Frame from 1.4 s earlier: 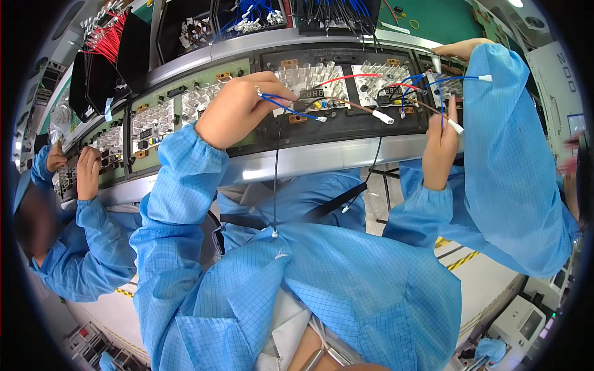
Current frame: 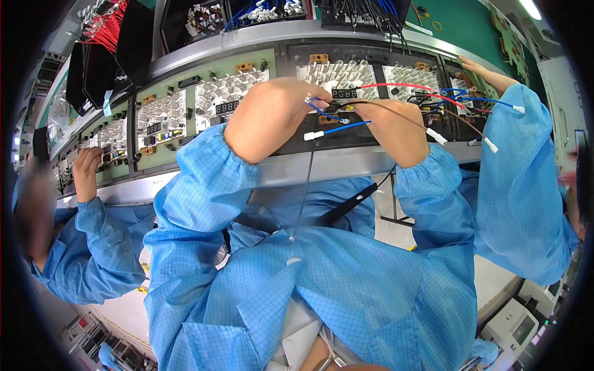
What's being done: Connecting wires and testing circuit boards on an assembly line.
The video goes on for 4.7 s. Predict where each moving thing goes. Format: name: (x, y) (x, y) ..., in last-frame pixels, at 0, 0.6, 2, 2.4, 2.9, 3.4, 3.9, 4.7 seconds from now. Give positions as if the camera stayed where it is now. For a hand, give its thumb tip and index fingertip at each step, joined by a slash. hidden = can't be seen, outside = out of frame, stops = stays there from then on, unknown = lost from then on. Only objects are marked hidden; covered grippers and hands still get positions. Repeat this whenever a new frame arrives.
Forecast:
short blue wire with ring terminals: (320, 111) (320, 110) (336, 101) (339, 106) (343, 105) (345, 106) (356, 104) (365, 101)
long blue wire with white connector: (345, 127) (347, 127) (356, 133) (360, 131) (363, 130) (365, 132) (370, 129) (378, 134)
left hand: (308, 107)/(324, 97) (305, 108)/(330, 95) (329, 96)/(338, 89) (334, 100)/(337, 96) (337, 105)/(345, 92) (338, 107)/(349, 93) (342, 104)/(350, 94) (358, 105)/(366, 94)
right hand: (366, 115)/(354, 104) (367, 109)/(366, 102) (378, 118)/(370, 108) (375, 118)/(370, 107) (378, 118)/(373, 106) (383, 121)/(377, 107) (385, 118)/(381, 108) (387, 115)/(383, 103)

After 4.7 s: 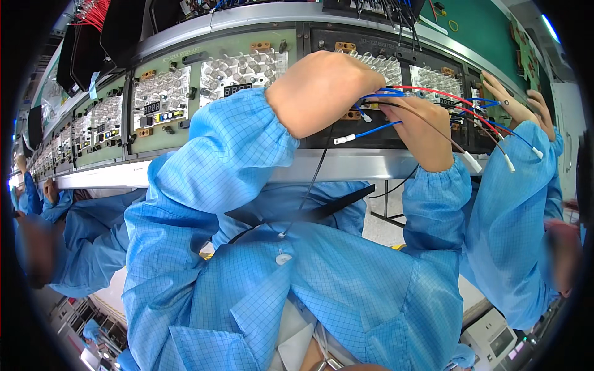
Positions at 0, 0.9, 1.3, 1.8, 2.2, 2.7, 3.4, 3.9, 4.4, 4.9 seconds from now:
short blue wire with ring terminals: (369, 96) (365, 83) (361, 75) (365, 74) (368, 82) (376, 93) (376, 93) (376, 93) (376, 93) hidden
long blue wire with white connector: (375, 130) (454, 171) (434, 146) (424, 144) (426, 145) (427, 141) (422, 141) (425, 135) (415, 196) (415, 196)
black wire with white connector: (320, 165) (320, 165) (320, 165) (320, 165) (320, 165) (320, 165) (334, 167) (344, 164) (355, 180) (355, 180)
left hand: (361, 99)/(371, 88) (356, 90)/(366, 79) (351, 87)/(350, 80) (358, 94)/(351, 94) (363, 99)/(348, 95) (277, 99)/(276, 95) (310, 213)/(306, 214) (325, 197)/(314, 197) (301, 218)/(306, 200) (333, 222)/(323, 216)
right hand: (386, 111)/(383, 99) (423, 139)/(422, 127) (406, 110)/(403, 99) (401, 110)/(399, 100) (400, 110)/(398, 101) (406, 106)/(405, 97) (403, 105)/(400, 98) (401, 103)/(399, 96) (470, 153)/(462, 136) (295, 55)/(294, 49)

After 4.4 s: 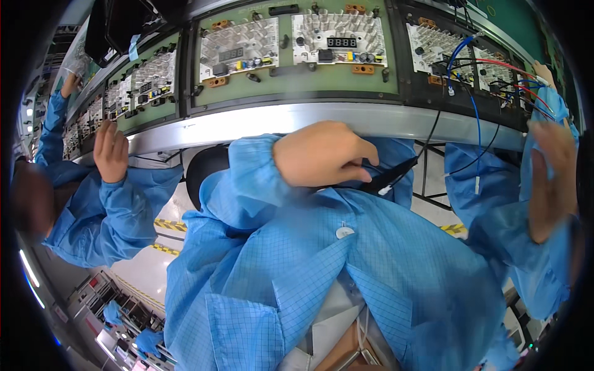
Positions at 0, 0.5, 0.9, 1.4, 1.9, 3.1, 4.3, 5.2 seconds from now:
left hand: (364, 181)/(370, 163) (391, 192)/(382, 185) (331, 181)/(326, 180) (346, 183)/(340, 181) (345, 182)/(340, 181) (99, 33)/(101, 24) (71, 51)/(76, 47) (231, 47)/(247, 36)
right hand: (532, 133)/(526, 113) (361, 17)/(360, 11) (369, 25)/(374, 20) (368, 25)/(372, 21) (366, 25)/(374, 20) (356, 0)/outside (462, 104)/(443, 78) (173, 68)/(154, 48)

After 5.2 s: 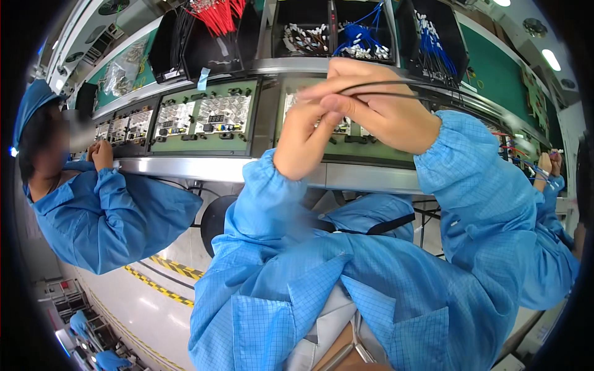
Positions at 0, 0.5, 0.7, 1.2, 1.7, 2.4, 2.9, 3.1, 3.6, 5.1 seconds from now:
black wire with white connector: (408, 83) (327, 105) (235, 175) (246, 177) (259, 176) (299, 200) stops
black wire with white connector: (418, 97) (433, 163) (422, 165) (424, 177) (419, 174) (428, 192) stops
left hand: (338, 107)/(345, 103) (296, 110)/(300, 102) (279, 114)/(284, 107) (284, 122)/(288, 115) (289, 123)/(293, 117) (238, 82)/(243, 65) (226, 44)/(218, 42) (223, 41)/(217, 42) (205, 32)/(207, 33) (327, 67)/(326, 54)
right hand: (328, 108)/(306, 88) (378, 121)/(382, 116) (385, 121)/(388, 117) (388, 128)/(391, 123) (386, 133)/(390, 126) (413, 151)/(395, 143) (441, 187)/(425, 171) (455, 177)/(440, 159) (461, 170)/(449, 153) (345, 102)/(339, 92)

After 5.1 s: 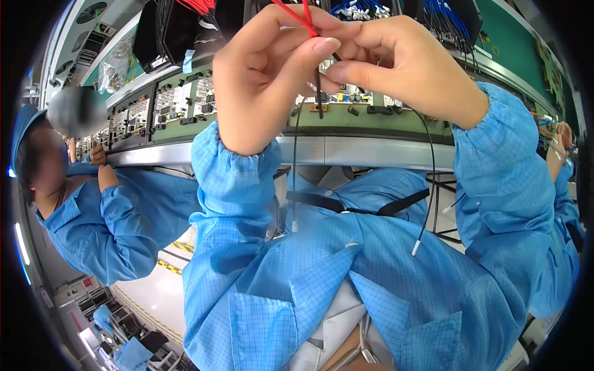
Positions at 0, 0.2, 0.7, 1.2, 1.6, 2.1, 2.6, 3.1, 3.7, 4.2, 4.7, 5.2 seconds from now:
red wire with black sleeve: (310, 28) (282, 31) (287, 38) (305, 52) (321, 80) (319, 82) (322, 74) (353, 24) stops
red wire with black sleeve: (297, 17) (419, 30) (543, 135) (541, 125) (508, 97) (462, 77) (461, 82) (447, 85) (461, 47) stops
left hand: (311, 39)/(309, 22) (300, 43)/(305, 28) (306, 63)/(311, 55) (312, 71)/(318, 67) (314, 80)/(322, 81) (313, 79)/(325, 80) (326, 85)/(334, 81) (300, 75)/(308, 60) (291, 0)/(283, 1) outside (285, 22)/(292, 14) (285, 3)/(278, 8)
right hand: (340, 83)/(333, 69) (396, 83)/(402, 78) (507, 138)/(509, 131) (512, 134)/(515, 126) (467, 110)/(469, 104) (437, 98)/(436, 94) (435, 100)/(435, 95) (426, 102)/(429, 101) (467, 127)/(468, 99) (488, 167)/(490, 150) (473, 164)/(474, 154) (471, 179)/(472, 169)

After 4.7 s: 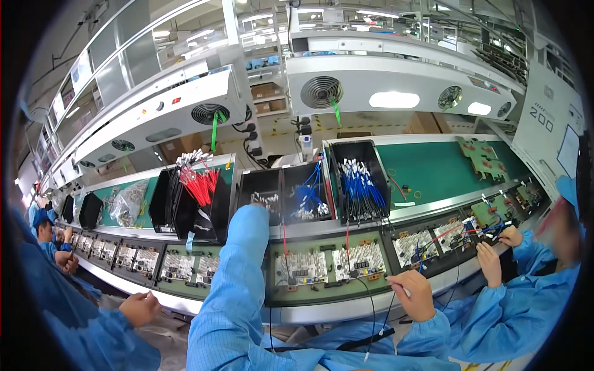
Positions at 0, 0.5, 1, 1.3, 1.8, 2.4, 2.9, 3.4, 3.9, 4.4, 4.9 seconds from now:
brown wire with white connector: hidden hidden (293, 200) (335, 235) (311, 225) (303, 249) (323, 265) (314, 270) (310, 265) stops
brown wire with white connector: hidden hidden (303, 194) (342, 215) (406, 203) (430, 246) (404, 245) (392, 245) (392, 249) stops
left hand: (262, 219)/(266, 212) (262, 198)/(257, 201) (290, 173)/(300, 175) (337, 199)/(349, 202) (309, 236)/(311, 236) (304, 256)/(306, 253) (308, 259)/(317, 257) (299, 262)/(307, 260) (290, 262)/(307, 255) (289, 190)/(290, 187) (302, 193)/(298, 188)
right hand: (395, 287)/(392, 280) (398, 296)/(395, 290) (371, 232)/(362, 221) (335, 227)/(330, 227) (394, 221)/(384, 231) (387, 253)/(388, 252) (381, 249)/(379, 248) (375, 249)/(373, 247) (377, 250)/(375, 248) (390, 251)/(384, 244) (424, 274)/(421, 267)

